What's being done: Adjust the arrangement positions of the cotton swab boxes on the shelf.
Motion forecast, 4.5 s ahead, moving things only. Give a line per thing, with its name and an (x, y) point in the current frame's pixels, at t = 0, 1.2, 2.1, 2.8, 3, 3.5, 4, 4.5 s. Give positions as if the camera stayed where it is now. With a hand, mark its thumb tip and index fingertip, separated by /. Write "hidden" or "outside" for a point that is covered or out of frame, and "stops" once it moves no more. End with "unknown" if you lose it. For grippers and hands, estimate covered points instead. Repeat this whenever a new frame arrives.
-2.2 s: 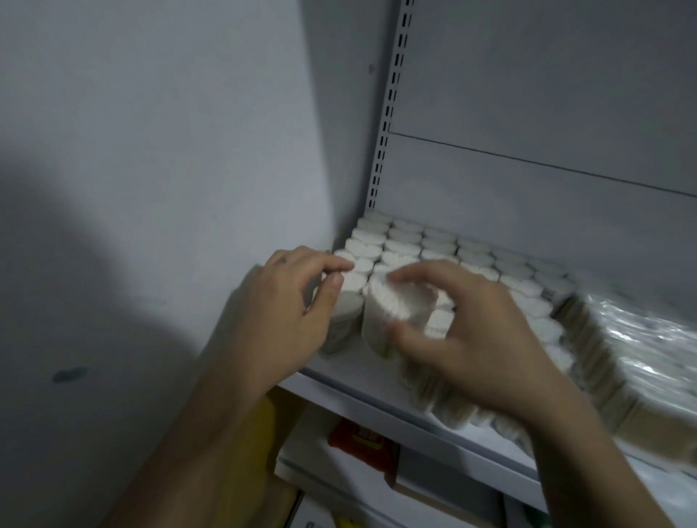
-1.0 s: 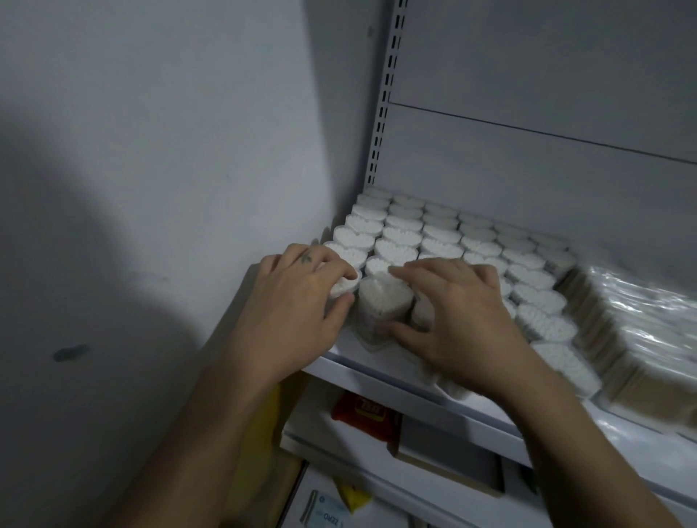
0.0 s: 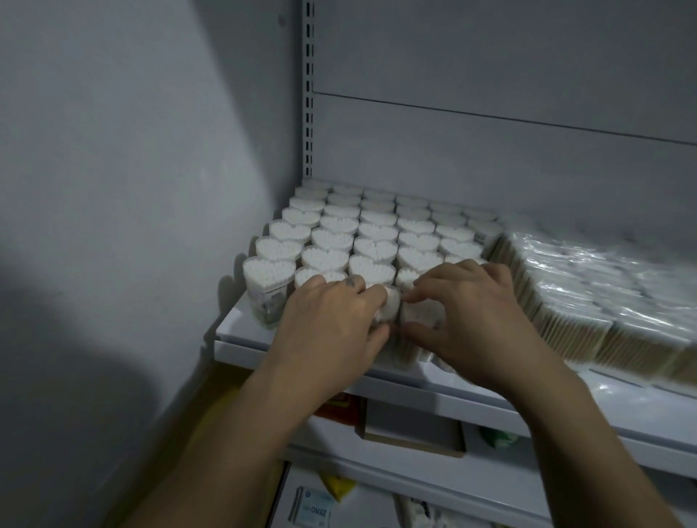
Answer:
heart-shaped cotton swab box: (388, 306) (361, 291) (365, 311) (374, 315) stops
heart-shaped cotton swab box: (419, 332) (419, 332) (419, 332) (419, 332) (419, 332) (419, 332) (432, 330) (442, 301)
left hand: (382, 335)/(371, 320) (333, 257)/(341, 238) (341, 262)/(380, 260) (351, 264)/(368, 254) (385, 272)/(401, 257) (398, 276)/(428, 268) (475, 315)/(437, 281) (480, 282)/(446, 261)
right hand: (390, 316)/(393, 289) (373, 297)/(385, 262) (374, 338)/(390, 318) (358, 308)/(373, 258) (441, 277)/(437, 247) (454, 282)/(416, 275) (472, 295)/(446, 267) (464, 291)/(442, 244)

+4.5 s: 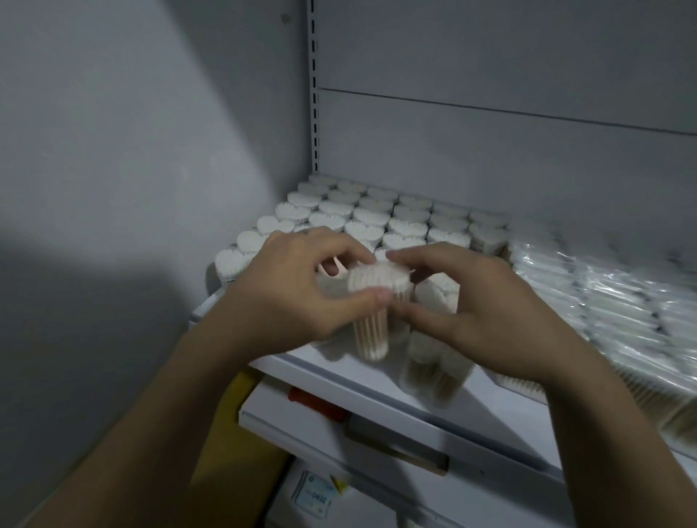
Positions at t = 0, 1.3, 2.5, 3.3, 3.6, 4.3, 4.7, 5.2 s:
heart-shaped cotton swab box: (378, 308) (370, 325) (349, 320) stops
heart-shaped cotton swab box: (438, 368) (438, 368) (438, 368) (460, 380) (484, 384) (442, 377) (424, 346) (425, 348)
left hand: (395, 293)/(379, 267) (341, 298)/(352, 291) (379, 346)/(374, 315) (495, 424)/(456, 364) (475, 373)/(459, 348) (396, 343)/(396, 323) (411, 319)/(419, 303) (424, 299)/(442, 306)
right hand: (389, 301)/(378, 248) (363, 339)/(357, 303) (449, 371)/(452, 307) (480, 396)/(473, 348) (516, 383)/(509, 336) (444, 398)/(448, 339) (421, 367)/(438, 320) (433, 365)/(436, 334)

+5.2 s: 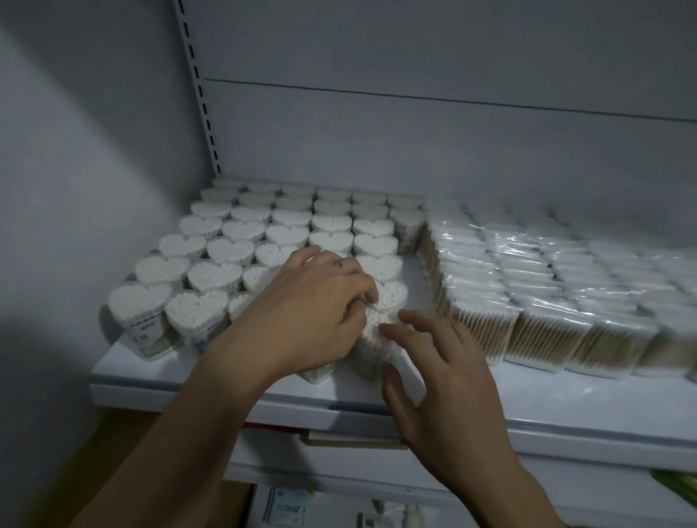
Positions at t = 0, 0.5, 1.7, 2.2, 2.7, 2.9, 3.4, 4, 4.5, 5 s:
flat cotton swab pack with red logo: (479, 327) (479, 327) (503, 352) (536, 351) (496, 343) (484, 337) (487, 336) hidden hidden (490, 334)
flat cotton swab pack with red logo: (547, 335) (547, 335) (547, 335) (547, 335) (547, 335) (547, 335) (553, 337) (616, 300) (619, 309) (553, 357)
left hand: (365, 297)/(382, 298) (456, 313)/(447, 305) (512, 372)/(503, 358) (544, 366)/(508, 326) (478, 342)/(480, 321) (468, 336)/(462, 316) (481, 339)/(453, 310) (658, 361)/(619, 303) (638, 333)/(622, 307) (497, 355)/(496, 336)
right hand: (386, 361)/(382, 328) (474, 364)/(481, 311) (529, 384)/(512, 343) (544, 366)/(531, 336) (567, 360)/(568, 337) (566, 340)/(565, 304) (563, 313)/(545, 277) (639, 272)/(637, 229) (675, 296)/(670, 238) (567, 349)/(564, 323)

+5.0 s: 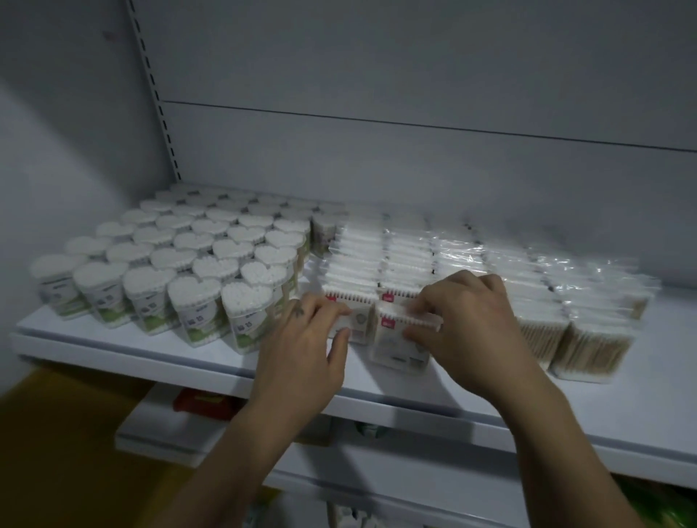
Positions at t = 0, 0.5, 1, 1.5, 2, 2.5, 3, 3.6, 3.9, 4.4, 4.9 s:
flat cotton swab pack with red logo: (403, 336) (390, 319) (408, 326) stops
flat cotton swab pack with red logo: (471, 330) (471, 330) (471, 330) (471, 330) (507, 314) (528, 265) (521, 294) (471, 335) (474, 335) (520, 342) (520, 342)
left hand: (344, 328)/(347, 312) (351, 340)/(356, 315) (352, 339)/(358, 322) (423, 336)/(424, 314) (435, 325)/(432, 315) (475, 266)/(475, 269) (441, 278)/(446, 265) (409, 311)/(421, 299) (413, 315)/(420, 303) (491, 338)/(491, 318) (512, 355)/(505, 322)
right hand: (398, 323)/(405, 303) (408, 316)/(415, 302) (402, 317)/(417, 265) (474, 314)/(472, 280) (491, 295)/(498, 275) (547, 207)/(532, 210) (513, 274)/(521, 255) (469, 321)/(478, 304) (470, 327)/(476, 306) (577, 312)/(576, 282) (530, 322)/(516, 289)

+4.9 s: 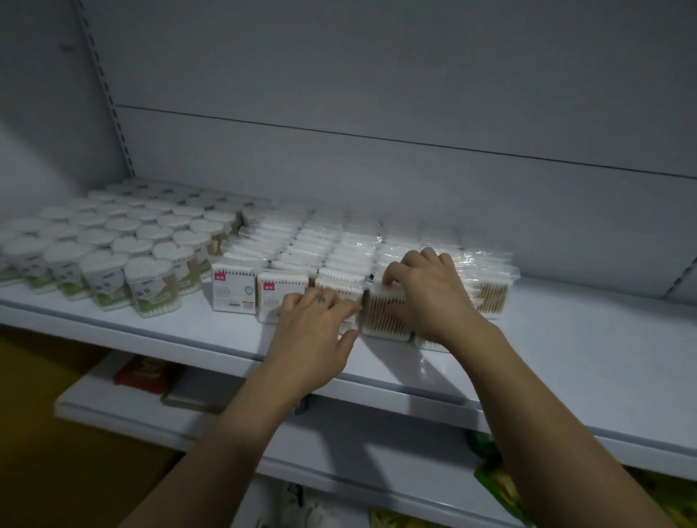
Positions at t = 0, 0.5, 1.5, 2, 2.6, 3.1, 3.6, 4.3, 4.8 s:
flat cotton swab pack with red logo: (387, 312) (395, 283) (410, 300) (385, 323) (389, 313) (371, 312) stops
flat cotton swab pack with red logo: (430, 341) (430, 341) (430, 341) (430, 341) (430, 341) (430, 341) (468, 326) (471, 303) (469, 319)
left hand: (359, 320)/(363, 295) (355, 312)/(359, 303) (418, 312)/(398, 287) (347, 310)/(342, 284) (361, 313)/(362, 293) (412, 320)/(414, 296) (413, 318)/(411, 300) (457, 304)/(460, 297) (435, 312)/(428, 281)
right hand: (385, 296)/(379, 269) (403, 267)/(404, 253) (419, 288)/(430, 267) (386, 302)/(390, 289) (399, 307)/(406, 295) (458, 311)/(462, 287) (475, 328)/(489, 306) (490, 298)/(505, 260) (481, 323)/(498, 289)

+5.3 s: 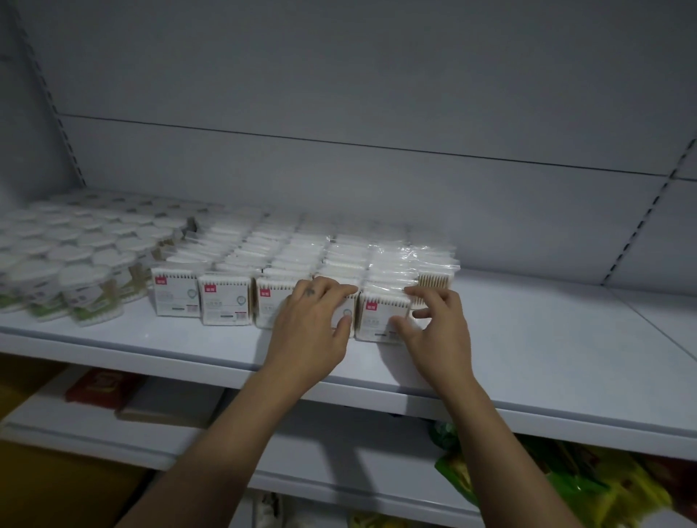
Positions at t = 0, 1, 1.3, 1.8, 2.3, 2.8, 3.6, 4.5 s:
flat cotton swab pack with red logo: (433, 285) (433, 285) (433, 285) (433, 285) (439, 286) (461, 297) (457, 295) (427, 289)
left hand: (348, 313)/(352, 285) (383, 291)/(388, 265) (399, 293)/(403, 271) (466, 286)/(463, 274) (461, 315)/(451, 308) (482, 314)/(459, 302) (462, 306)/(449, 289) (393, 299)/(400, 269)
right hand: (395, 318)/(404, 288) (430, 306)/(456, 265) (445, 297)/(461, 263) (461, 275)/(461, 258) (458, 284)/(456, 271) (469, 294)/(464, 276) (472, 291)/(479, 275) (444, 284)/(448, 270)

